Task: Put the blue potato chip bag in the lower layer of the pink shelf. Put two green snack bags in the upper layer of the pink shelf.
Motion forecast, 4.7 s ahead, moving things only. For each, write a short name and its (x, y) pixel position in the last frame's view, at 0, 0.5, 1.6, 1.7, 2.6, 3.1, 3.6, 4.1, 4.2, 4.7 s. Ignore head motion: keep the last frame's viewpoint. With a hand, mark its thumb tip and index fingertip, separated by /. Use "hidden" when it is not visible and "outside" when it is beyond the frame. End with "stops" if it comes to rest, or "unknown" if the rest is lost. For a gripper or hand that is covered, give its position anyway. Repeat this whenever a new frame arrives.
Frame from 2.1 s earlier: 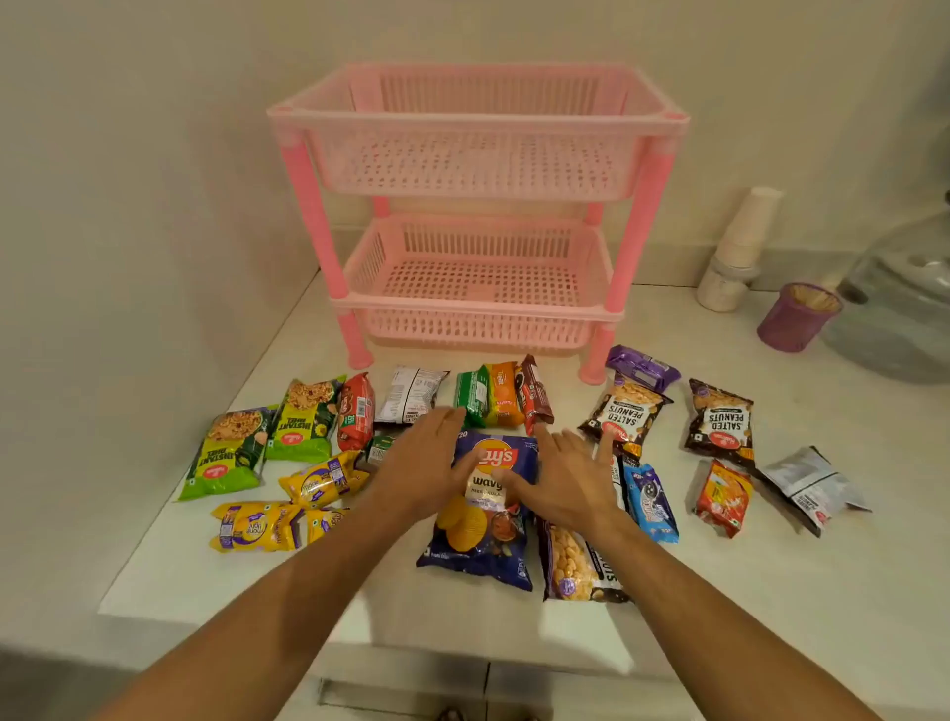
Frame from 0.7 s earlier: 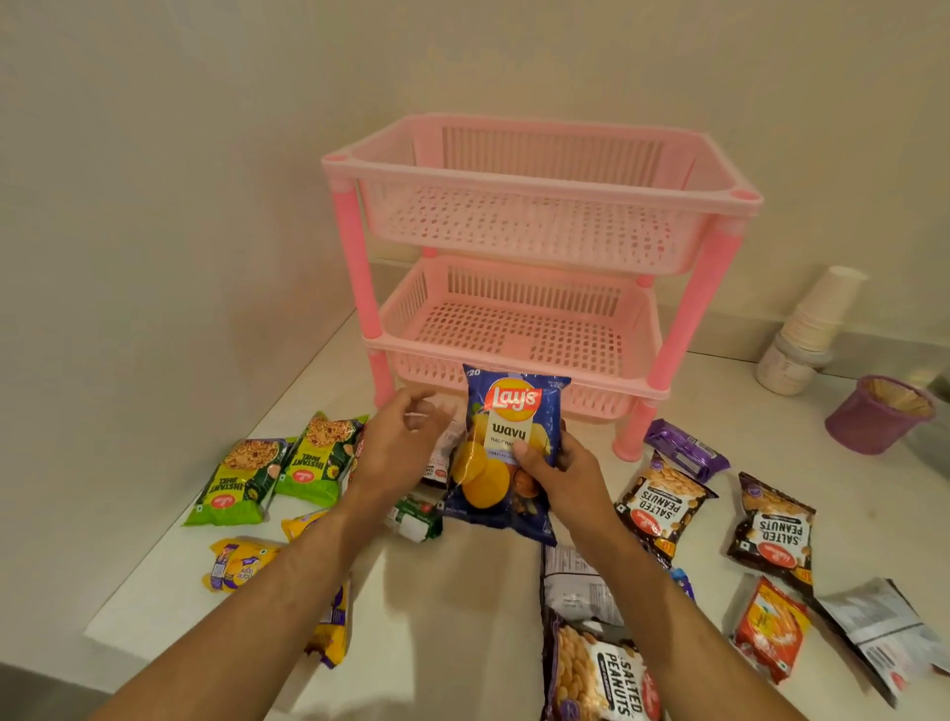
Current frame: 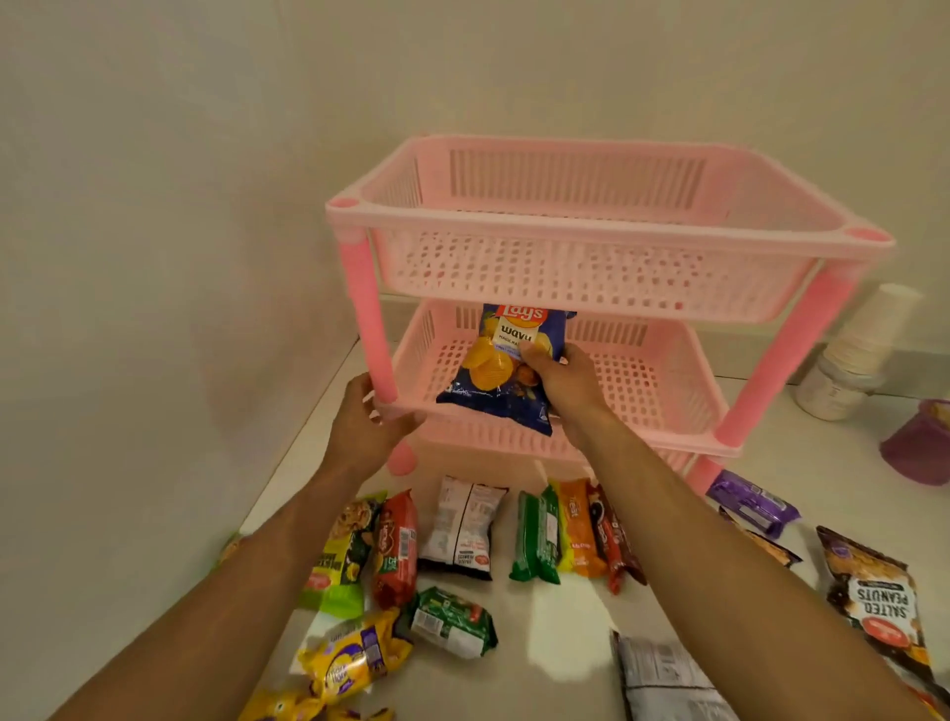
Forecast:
blue Lay's chip bag: (508, 364) (466, 372) (454, 371) (451, 370) (463, 370) stops
light green snack bag: (230, 549) (230, 549) (230, 549) (230, 549) (269, 571) (269, 574) (273, 508) (359, 331) (379, 288) (438, 140)
light green snack bag: (344, 555) (344, 555) (344, 555) (344, 555) (318, 569) (323, 543) (353, 499) (500, 316) (524, 267) (574, 114)
left hand: (422, 414)/(384, 377) (410, 407)/(383, 377) (407, 414)/(378, 381) (396, 420)/(365, 390) (249, 584)/(211, 573) (262, 578)/(243, 567) (280, 514)/(233, 467) (370, 317)/(359, 272) (399, 254)/(384, 215) (460, 89)/(449, 115)
right hand: (518, 344)/(525, 347) (468, 359)/(470, 361) (441, 361)/(462, 346) (445, 360)/(463, 338) (310, 556)/(349, 506) (318, 566)/(333, 503) (366, 516)/(365, 440) (501, 329)/(508, 225) (534, 265)/(555, 164) (580, 77)/(592, 47)

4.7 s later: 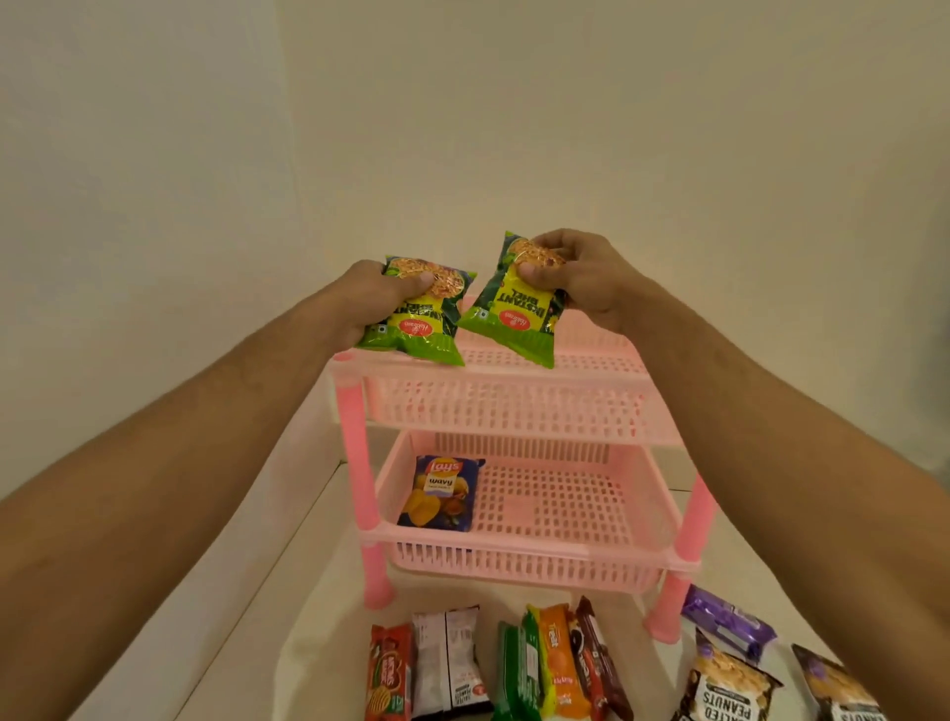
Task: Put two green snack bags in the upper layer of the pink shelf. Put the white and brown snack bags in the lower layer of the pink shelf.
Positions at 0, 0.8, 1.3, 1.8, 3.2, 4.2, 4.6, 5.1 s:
light green snack bag: (419, 309) (434, 380) (423, 390) stops
light green snack bag: (518, 299) (508, 380) (505, 392) stops
white snack bag: hidden hidden hidden hidden outside (554, 619) (540, 505) (555, 512)
brown salted peanuts bag: hidden hidden hidden hidden outside outside (627, 534) (609, 514)
left hand: (435, 280)/(427, 294) (433, 346)/(431, 323) (437, 378)/(451, 360) (441, 339)/(440, 320) outside (581, 619)/(541, 572) (558, 489)/(518, 471) (570, 507)/(526, 479)
right hand: (521, 274)/(528, 253) (489, 345)/(492, 319) (506, 383)/(484, 361) (495, 319)/(506, 294) outside (674, 714)/(682, 679) (627, 513)/(637, 499) (621, 518)/(633, 469)

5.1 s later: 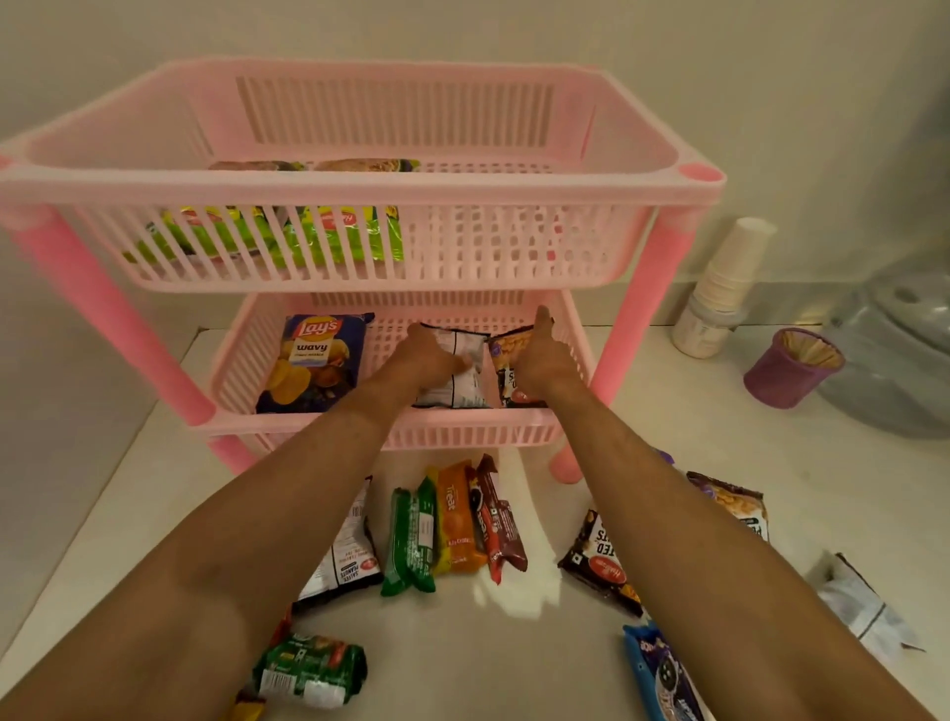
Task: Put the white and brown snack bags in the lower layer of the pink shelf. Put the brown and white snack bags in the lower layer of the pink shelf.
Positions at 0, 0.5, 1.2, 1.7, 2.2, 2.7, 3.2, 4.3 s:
white snack bag: (456, 367) (463, 374) (459, 377) (449, 386) stops
white snack bag: (346, 553) (346, 553) (346, 553) (346, 553) (339, 519) (355, 521) (363, 393) (400, 311)
dark brown biscuit pack: (497, 516) (497, 516) (497, 516) (497, 516) (491, 510) (495, 512) (497, 435) (379, 384)
left hand: (471, 362)/(422, 333) (469, 366)/(438, 325) (460, 358)/(435, 337) (368, 485)/(361, 473) (371, 532)/(349, 507) (337, 524)/(343, 494) (345, 388)/(344, 363) (404, 296)/(397, 263)
right hand: (528, 369)/(545, 312) (527, 367)/(523, 339) (502, 362)/(499, 336) (483, 487)/(481, 468) (483, 534)/(496, 504) (498, 533)/(503, 492) (496, 451)/(506, 418) (389, 370)/(398, 371)

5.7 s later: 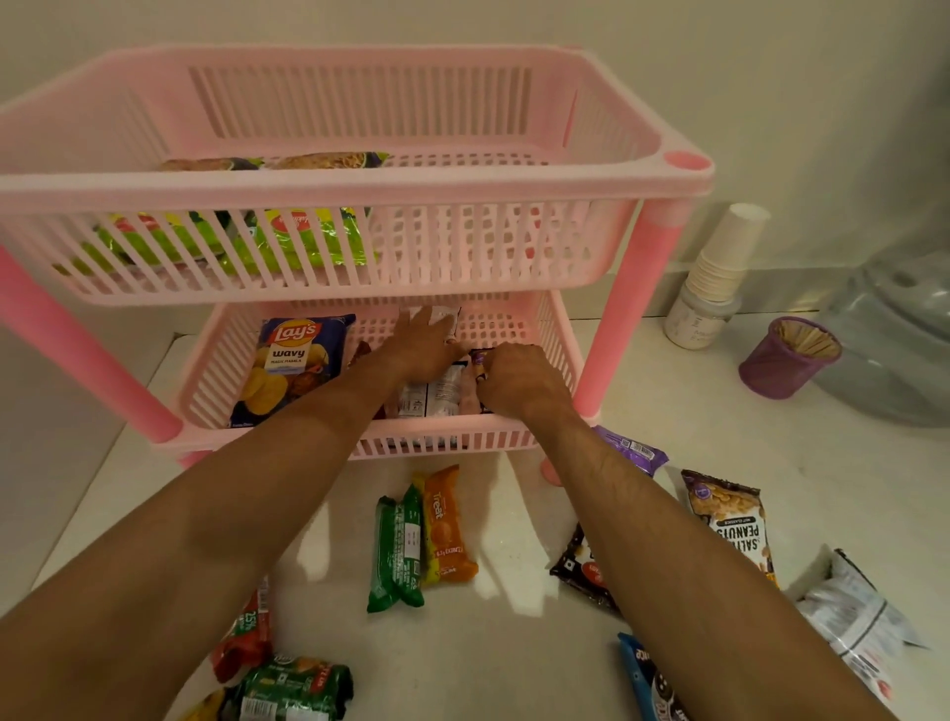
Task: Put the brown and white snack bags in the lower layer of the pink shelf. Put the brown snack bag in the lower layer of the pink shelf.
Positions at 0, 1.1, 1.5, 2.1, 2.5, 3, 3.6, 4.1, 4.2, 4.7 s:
brown salted peanuts bag: (585, 568) (614, 539) (613, 551) (492, 439) (476, 334) (479, 318) (475, 319) (485, 320) stops
small dark green biscuit pack: (294, 693) (294, 693) (294, 693) (294, 693) (294, 693) (294, 693) (294, 693) (294, 693) (294, 693) (316, 700)
left hand: (469, 342)/(448, 311) (612, 554)/(592, 533) (605, 573)/(591, 518) (423, 420)/(415, 405) (417, 422)/(407, 420) (419, 424)/(404, 428) (419, 426)/(405, 424) (419, 426)/(418, 417) (415, 432)/(416, 411) outside/(345, 616)
right hand: (479, 373)/(489, 375) (617, 550)/(645, 538) (597, 540)/(614, 507) (482, 410)/(491, 383) (469, 307)/(510, 306) (485, 297)/(502, 294) (492, 306)/(498, 306) (441, 324)/(443, 306) (416, 342)/(423, 327) (419, 391)/(434, 397)

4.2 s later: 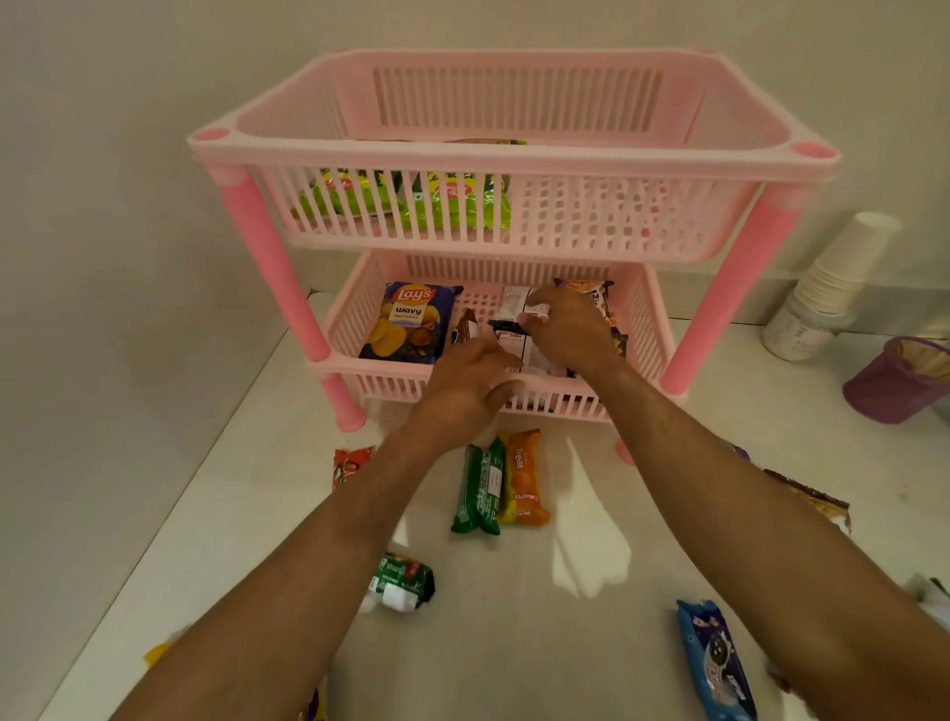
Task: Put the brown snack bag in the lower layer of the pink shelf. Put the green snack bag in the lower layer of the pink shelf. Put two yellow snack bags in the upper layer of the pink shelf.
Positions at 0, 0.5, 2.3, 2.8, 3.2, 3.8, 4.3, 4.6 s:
small dark green biscuit pack: (401, 583) (409, 583) (473, 308) (479, 291) stops
yellow snack pack: (159, 653) (159, 653) (159, 653) (159, 653) (159, 653) (159, 653) outside (156, 617)
yellow snack pack: (303, 606) (303, 606) (303, 606) (303, 606) (303, 606) (303, 606) (271, 615) (258, 519)
left hand: (514, 383)/(515, 368) (423, 609)/(436, 526) (496, 280)/(486, 279) (491, 279)/(478, 256) (412, 345)/(401, 331) (265, 597)/(231, 550) (221, 703)/(207, 633) (223, 609)/(192, 575)
right hand: (522, 310)/(528, 299) (522, 350)/(530, 360) (540, 343)/(553, 356) (539, 343)/(553, 360) (531, 350)/(538, 348) (294, 586)/(287, 532) (278, 644)/(272, 584) (248, 559)/(264, 508)

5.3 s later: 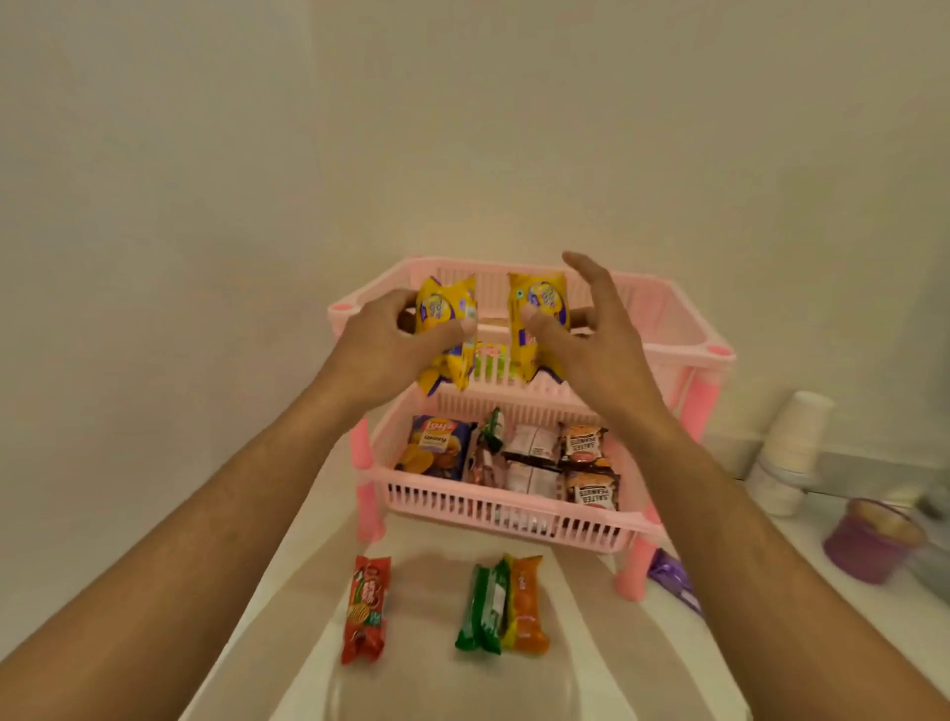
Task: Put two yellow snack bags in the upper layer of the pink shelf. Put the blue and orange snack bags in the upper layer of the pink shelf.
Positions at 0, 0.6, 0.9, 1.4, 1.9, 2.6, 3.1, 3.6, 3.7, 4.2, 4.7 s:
yellow snack pack: (445, 332) (561, 319) (555, 355) (551, 362) stops
yellow snack pack: (537, 323) (603, 324) (612, 363) stops
blue Oreo pack: outside outside outside outside outside outside outside (698, 495) (682, 425) (601, 298) hidden
orange-red snack pack: outside outside outside outside outside outside outside (753, 472) (752, 408) (693, 263) (628, 291)
left hand: (478, 313)/(457, 307) (586, 319)/(551, 306) (578, 343)/(548, 339) (587, 277)/(569, 277) (699, 531)/(690, 513) outside outside/(702, 657) (692, 469)/(649, 402) (683, 406)/(646, 358) (614, 299)/(577, 301) (614, 324)/(583, 326)
right hand: (534, 298)/(564, 251) (592, 322)/(614, 308) (592, 342)/(611, 348) (620, 284)/(637, 290) (776, 504)/(805, 491) outside (789, 718)/(787, 717) (771, 435)/(768, 418) (769, 377)/(768, 363) (697, 219)/(698, 231) (617, 259)/(632, 269)

